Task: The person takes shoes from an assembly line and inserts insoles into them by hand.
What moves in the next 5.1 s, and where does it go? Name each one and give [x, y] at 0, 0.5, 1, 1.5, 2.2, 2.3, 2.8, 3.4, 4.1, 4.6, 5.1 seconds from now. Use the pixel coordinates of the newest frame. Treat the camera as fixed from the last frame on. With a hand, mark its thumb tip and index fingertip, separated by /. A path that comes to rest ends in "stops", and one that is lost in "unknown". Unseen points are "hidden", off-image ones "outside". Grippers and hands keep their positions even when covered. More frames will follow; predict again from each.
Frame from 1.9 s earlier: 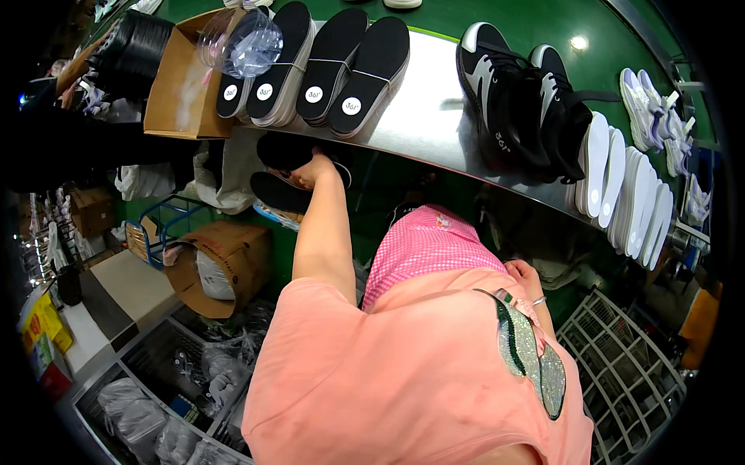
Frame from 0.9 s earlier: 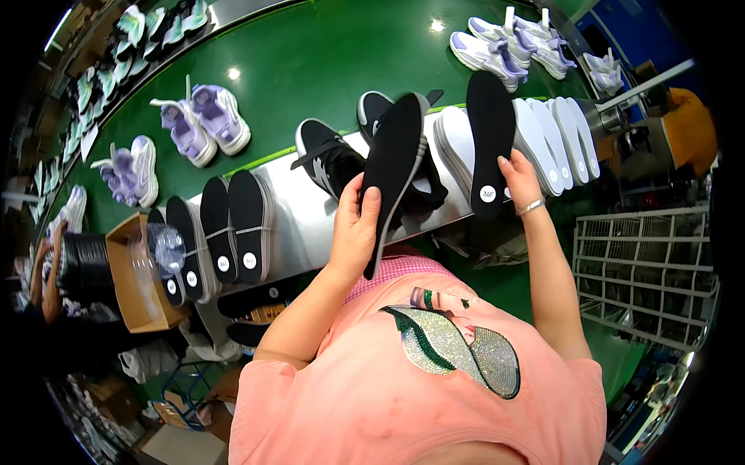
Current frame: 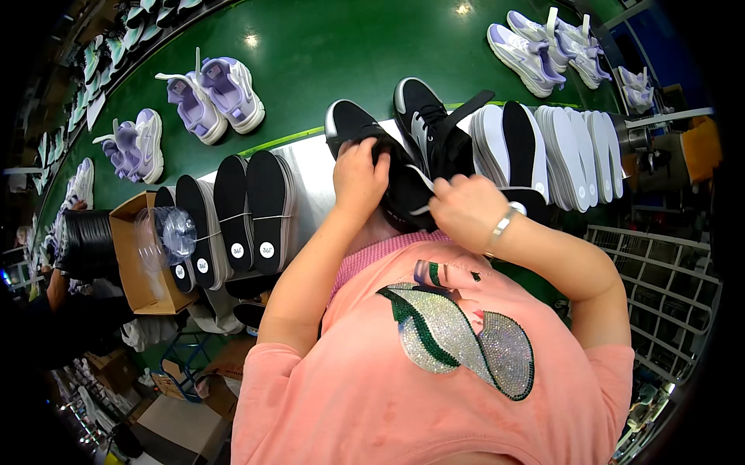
black sneaker with grey toe: [375, 160] [391, 157] [392, 163] [384, 160] [390, 161] [393, 162] [395, 158] [368, 160] stops
black sneaker with grey toe: [433, 134] [433, 134] [433, 134] [433, 134] [433, 134] [433, 134] [433, 134] [452, 147] [449, 147] [442, 143] [439, 153]
black insole: [436, 195] [410, 192] [420, 185] [417, 183] [412, 181] [412, 181] hidden hidden hidden hidden hidden
black insole: [519, 149] [519, 149] [519, 149] [519, 149] [519, 149] [519, 149] [519, 149] [519, 150] [546, 195] [526, 177] [482, 211]
left hand: [387, 152]/[377, 142] [385, 139]/[379, 132] [372, 126]/[366, 126] [377, 134]/[372, 137] [381, 133]/[376, 134] [383, 133]/[377, 132] [380, 137]/[376, 126] [472, 151]/[454, 109] [455, 115]/[447, 112] [460, 123]/[449, 120] [443, 122]/[431, 120]
right hand: [443, 214]/[445, 210] [412, 226]/[423, 200] [443, 222]/[453, 186] [416, 191]/[412, 190] [434, 215]/[432, 211] [436, 222]/[437, 214] [430, 222]/[429, 214] [519, 156]/[537, 155] [533, 175]/[531, 189] [521, 182]/[528, 191] [480, 192]/[480, 189]

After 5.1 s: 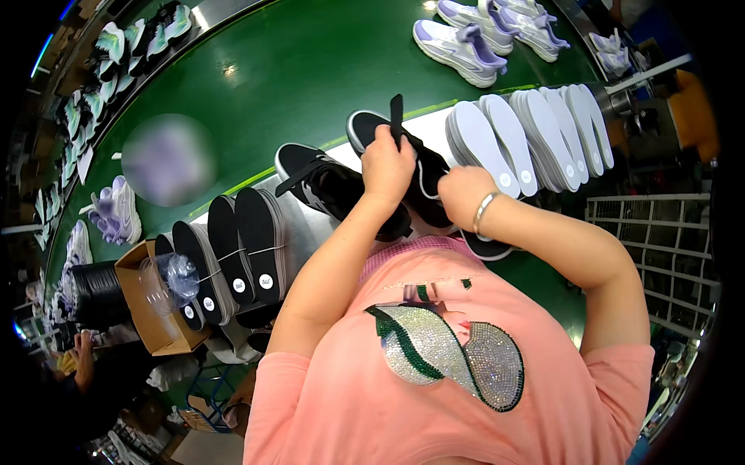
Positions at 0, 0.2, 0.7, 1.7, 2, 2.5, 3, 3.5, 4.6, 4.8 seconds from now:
black sneaker with grey toe: [407, 166] [412, 170] [415, 172] [410, 167] [413, 172] [414, 172] [414, 171] [421, 173] [403, 167] [384, 174]
black insole: [460, 219] [469, 208] [444, 202] hidden hidden hidden [434, 187] hidden [415, 182] [401, 191]
left hand: [401, 137]/[390, 137] [404, 140]/[392, 139] [407, 140]/[394, 139] [408, 146]/[398, 143] [411, 147]/[401, 142] [401, 159]/[392, 153] [408, 148]/[403, 147] [414, 145]/[411, 147] [297, 218]/[262, 203] [400, 196]/[355, 159]
right hand: [453, 201]/[454, 197] [468, 199]/[475, 197] [456, 221]/[462, 199] [433, 193]/[432, 189] [445, 208]/[443, 202] [447, 194]/[439, 182] [455, 226]/[453, 216] [430, 166]/[431, 175] [437, 188]/[433, 182] [421, 201]/[420, 188]

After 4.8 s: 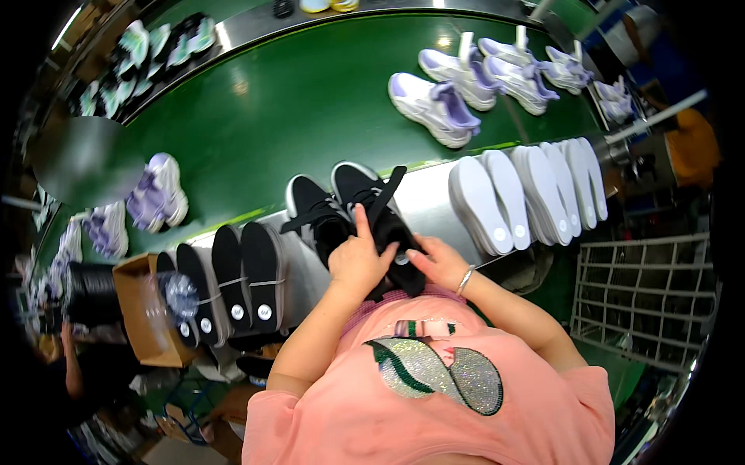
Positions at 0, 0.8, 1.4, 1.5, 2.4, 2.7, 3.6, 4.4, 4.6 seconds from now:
black sneaker with grey toe: [324, 223] [232, 160] stops
black sneaker with grey toe: [378, 223] [281, 129] stops
black insole: [393, 242] [301, 131] hidden hidden hidden hidden hidden hidden hidden
white and purple sneaker: [432, 109] [425, 96] [384, 123] [372, 134] [376, 223] [370, 222] [371, 219] [378, 223] [386, 223]
white and purple sneaker: [458, 77] [453, 70] [415, 97] [412, 107] [408, 206] stops
white insole: hidden [484, 212] hidden hidden [487, 197] [502, 176] [418, 217] hidden hidden
left hand: [391, 248]/[352, 208] [345, 212]/[332, 193] [410, 186]/[373, 162] [416, 190]/[374, 163] [373, 190]/[369, 186] [373, 196]/[366, 187] [387, 201]/[376, 186] [391, 213]/[385, 189] [392, 213]/[389, 188]
right hand: [411, 254]/[412, 240] [469, 127]/[470, 115] [444, 150]/[448, 131] [442, 164]/[445, 145] [483, 210]/[495, 198] [498, 198]/[506, 194] [428, 238]/[437, 230] [418, 226]/[412, 222] [429, 235]/[426, 226]

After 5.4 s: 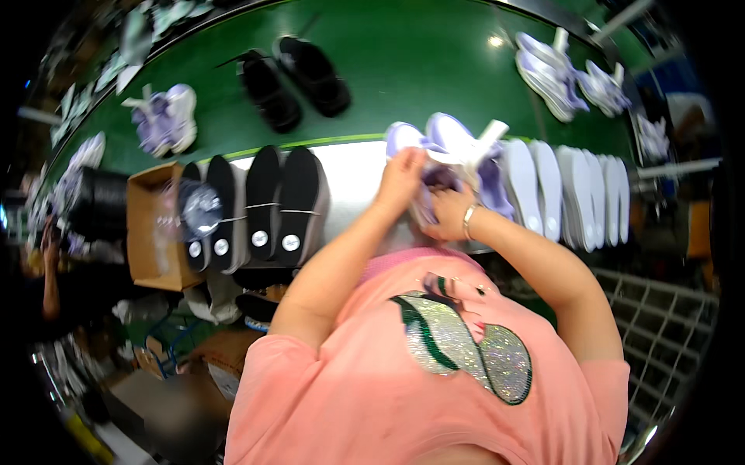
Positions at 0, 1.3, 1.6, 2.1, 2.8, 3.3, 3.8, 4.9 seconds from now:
white and purple sneaker: [421, 180] [406, 171] stops
white and purple sneaker: [471, 163] [475, 175] [477, 180] [471, 180] [473, 190] [470, 189] [475, 196] [468, 194]
white insole: [547, 186] [556, 190] [532, 194] [499, 221] hidden hidden hidden hidden
left hand: [425, 154]/[426, 159] [498, 176]/[495, 167] [495, 174]/[494, 160] [491, 174]/[488, 161] [491, 181]/[488, 168] [481, 176]/[474, 164] [481, 176]/[472, 168] [485, 184]/[479, 172]
right hand: [429, 232]/[437, 196] [549, 208]/[563, 200] [572, 198]/[577, 203] [490, 216]/[495, 206] [488, 211]/[486, 210] [474, 223]/[471, 218] [489, 236]/[484, 232] [480, 217]/[473, 213]

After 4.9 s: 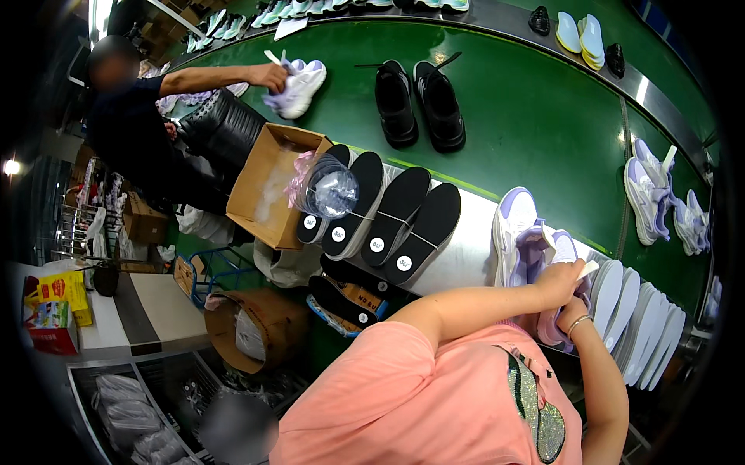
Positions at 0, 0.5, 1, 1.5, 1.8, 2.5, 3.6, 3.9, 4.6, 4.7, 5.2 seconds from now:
white and purple sneaker: [559, 285] [569, 291] [570, 285] [567, 285] [567, 286] [565, 289] [573, 293] [568, 288] [566, 292] [566, 287] [560, 273]
white insole: hidden hidden [573, 309] [570, 308] [569, 308] [566, 307] [567, 326] [567, 308] [563, 313] [562, 307] [556, 290]
left hand: [576, 282]/[576, 269] [571, 291]/[575, 280] [567, 293]/[583, 276] [578, 278]/[576, 265] [578, 278]/[576, 264] [576, 276]/[572, 262] [558, 306]/[578, 300] [578, 285]/[578, 276] [580, 283]/[577, 262] [563, 285]/[567, 261] [501, 311]/[509, 300]
right hand: [556, 308]/[553, 302] [563, 316]/[561, 308] [569, 351]/[575, 334] [550, 309]/[554, 316] [551, 309]/[555, 314] [574, 334]/[573, 322] [592, 349]/[595, 335] [549, 349]/[554, 331] [549, 345]/[547, 337] [550, 340]/[548, 332] [539, 322]/[542, 315]

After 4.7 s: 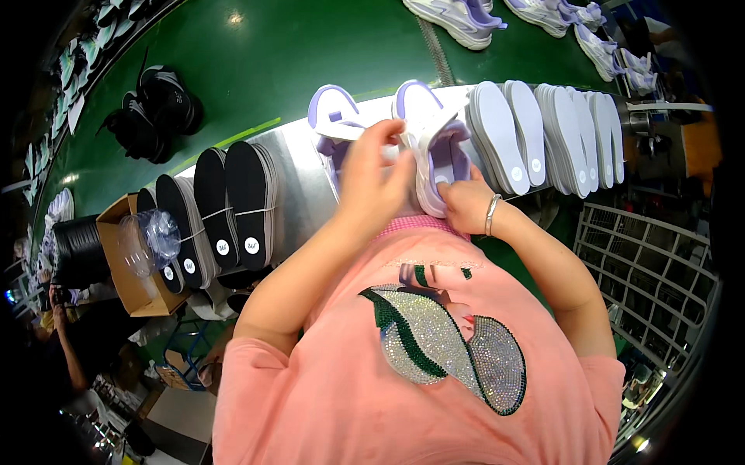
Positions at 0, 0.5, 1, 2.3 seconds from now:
white and purple sneaker: [340, 139] [351, 150] [353, 153] [360, 151]
white and purple sneaker: [433, 146] [413, 138] [406, 133] [406, 133]
white insole: [443, 169] [421, 158] stops
left hand: [408, 154]/[394, 126] [374, 220]/[374, 203] [355, 189]/[322, 158] [361, 188]/[336, 160]
right hand: [457, 209]/[449, 202] [427, 201]/[426, 191] [385, 192]/[379, 186] [457, 129]/[449, 123]

